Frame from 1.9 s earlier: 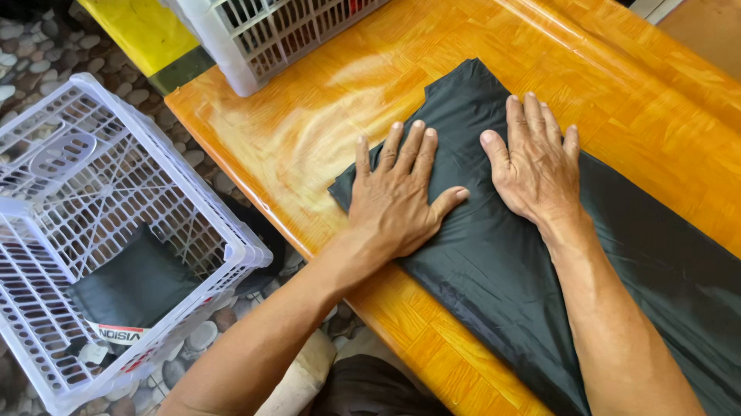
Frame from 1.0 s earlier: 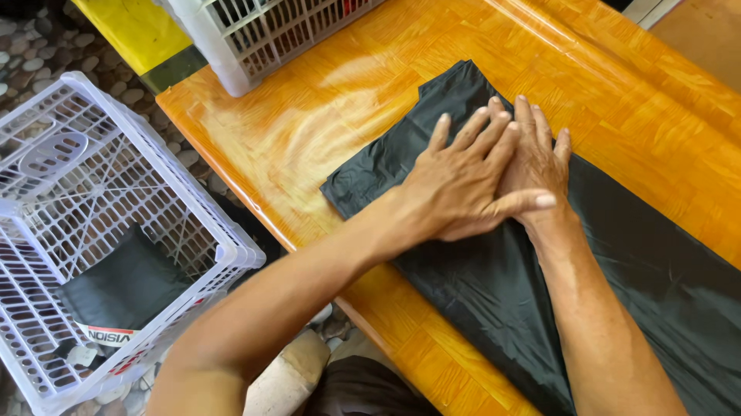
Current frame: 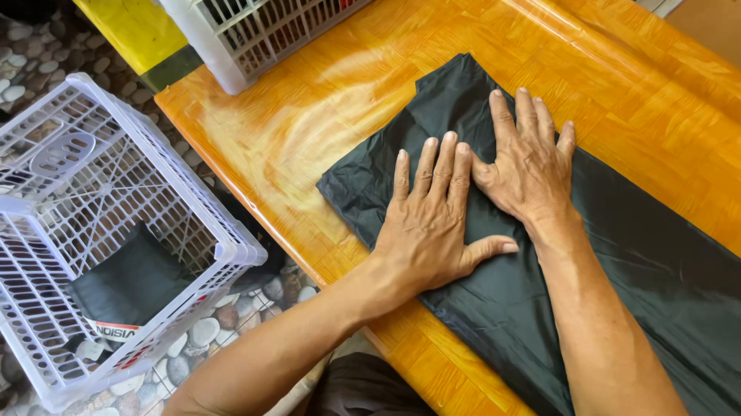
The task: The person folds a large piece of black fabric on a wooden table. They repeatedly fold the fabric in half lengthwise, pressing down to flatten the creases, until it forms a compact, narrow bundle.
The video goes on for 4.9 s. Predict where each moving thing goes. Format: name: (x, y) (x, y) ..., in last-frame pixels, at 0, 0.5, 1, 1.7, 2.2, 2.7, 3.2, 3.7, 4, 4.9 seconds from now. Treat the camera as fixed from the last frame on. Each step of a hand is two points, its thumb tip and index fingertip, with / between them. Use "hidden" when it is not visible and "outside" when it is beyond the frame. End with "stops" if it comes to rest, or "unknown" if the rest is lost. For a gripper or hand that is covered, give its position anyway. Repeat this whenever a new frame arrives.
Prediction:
large black fabric: (567, 277) (560, 276) (562, 286) (639, 333) (603, 316) (622, 324) (625, 342) (668, 356) (705, 364) (706, 359)
left hand: (517, 255)/(468, 154) (467, 245)/(409, 157) (467, 249)/(447, 173) (474, 241)/(449, 175) (535, 307)/(536, 231) (522, 303)/(537, 230) (626, 364)/(662, 285) outside outside outside
right hand: (463, 153)/(497, 101) (448, 159)/(498, 100) (487, 140)/(529, 92) (522, 355)/(573, 302) (545, 397)/(613, 335) outside outside outside outside outside

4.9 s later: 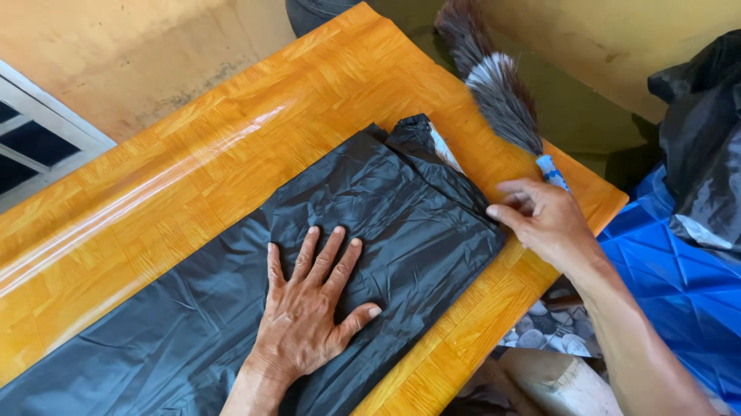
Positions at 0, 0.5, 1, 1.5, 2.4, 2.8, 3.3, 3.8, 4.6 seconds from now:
large black fabric: (249, 306) (249, 310) (249, 310) (238, 317) (221, 340) (239, 356) (239, 358) (232, 360) (102, 302)
left hand: (378, 316)/(359, 247) (378, 316)/(359, 248) (379, 316)/(359, 248) (379, 316)/(359, 248) (375, 315)/(328, 236) (315, 281)/(273, 235) (215, 274)/(203, 254) (174, 315)/(166, 296) outside
right hand: (491, 217)/(496, 196) (506, 212)/(512, 212) (506, 243)/(498, 222) (445, 257)/(442, 216) (351, 237)/(350, 181) (354, 236)/(352, 180) (357, 222)/(353, 183) (355, 229)/(298, 166) (276, 101)/(293, 72)

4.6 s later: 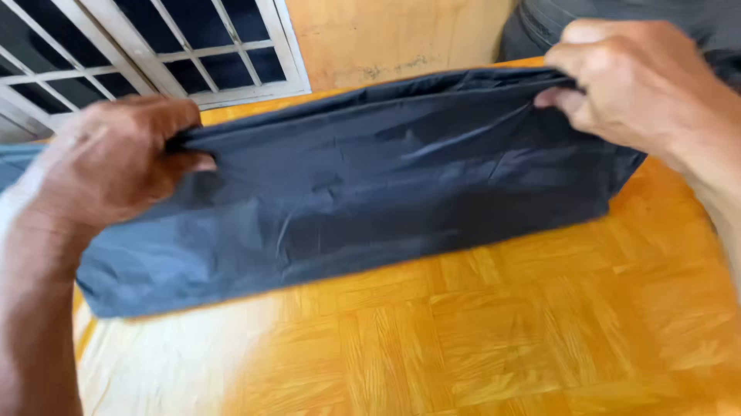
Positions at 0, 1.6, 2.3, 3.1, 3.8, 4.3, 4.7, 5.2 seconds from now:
large black fabric: (347, 191) (375, 273) (361, 295) (378, 258) (376, 266) (375, 274) (367, 273) (371, 263)
right hand: (541, 106)/(574, 88) (532, 289)/(555, 237) (538, 296)/(556, 241) (483, 207)/(508, 167) (440, 228)/(461, 180) (525, 191)/(549, 164) (578, 160)/(586, 174) (588, 158)/(593, 151)

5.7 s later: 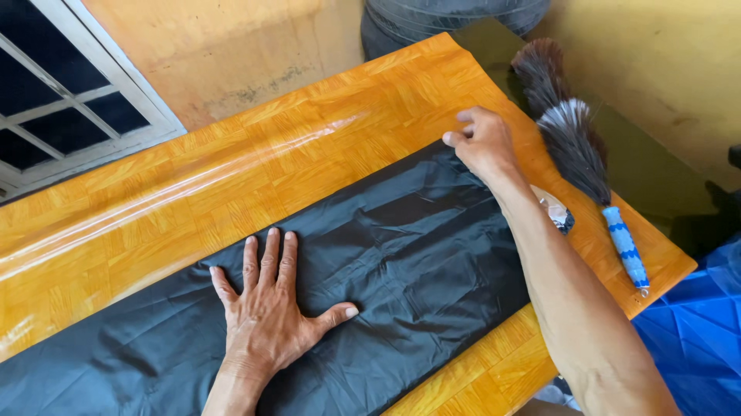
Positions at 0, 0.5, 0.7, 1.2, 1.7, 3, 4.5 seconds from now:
large black fabric: (278, 318) (277, 319) (281, 320) (281, 322) (317, 294) (302, 335) (290, 337)
left hand: (355, 316)/(289, 241) (355, 317)/(289, 242) (356, 316)/(290, 242) (354, 317)/(291, 242) (349, 323)/(293, 242) (348, 325)/(284, 243) (90, 351)/(17, 363)
right hand: (452, 141)/(457, 127) (449, 160)/(452, 154) (450, 157)/(458, 156) (471, 173)/(474, 168) (326, 336)/(313, 263) (284, 272)/(286, 225) (291, 280)/(294, 227)

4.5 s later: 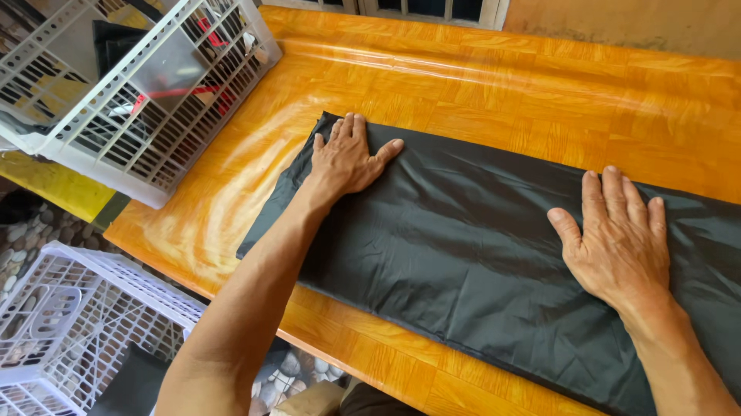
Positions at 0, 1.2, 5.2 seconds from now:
large black fabric: (509, 260) (498, 251) (422, 242)
left hand: (404, 147)/(360, 122) (493, 195)/(440, 146) (405, 279)/(374, 206)
right hand: (555, 222)/(594, 183) (536, 235)/(588, 183) unknown

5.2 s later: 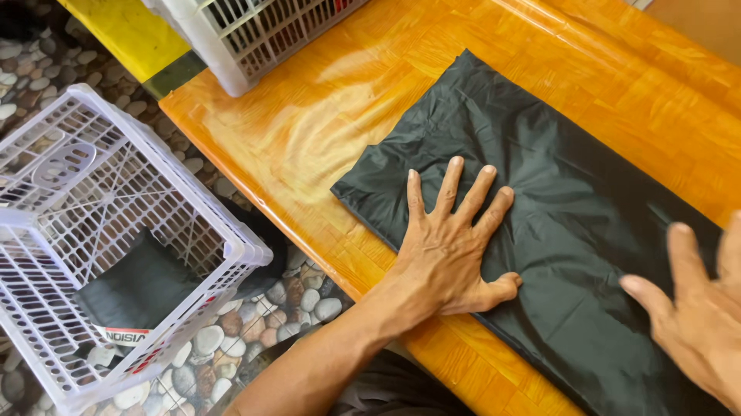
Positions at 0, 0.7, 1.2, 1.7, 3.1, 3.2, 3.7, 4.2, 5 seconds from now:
large black fabric: (562, 260) (551, 246) (542, 232) (529, 228) (557, 249) (559, 251) (554, 252) (541, 241) (539, 236)
left hand: (519, 290)/(511, 197) (479, 205)/(468, 157) (482, 212)/(460, 137) (486, 210)/(456, 135) (492, 208)/(458, 140) (487, 205)/(458, 140) (473, 179)/(437, 131) (448, 189)/(424, 135) (344, 177)/(338, 173)

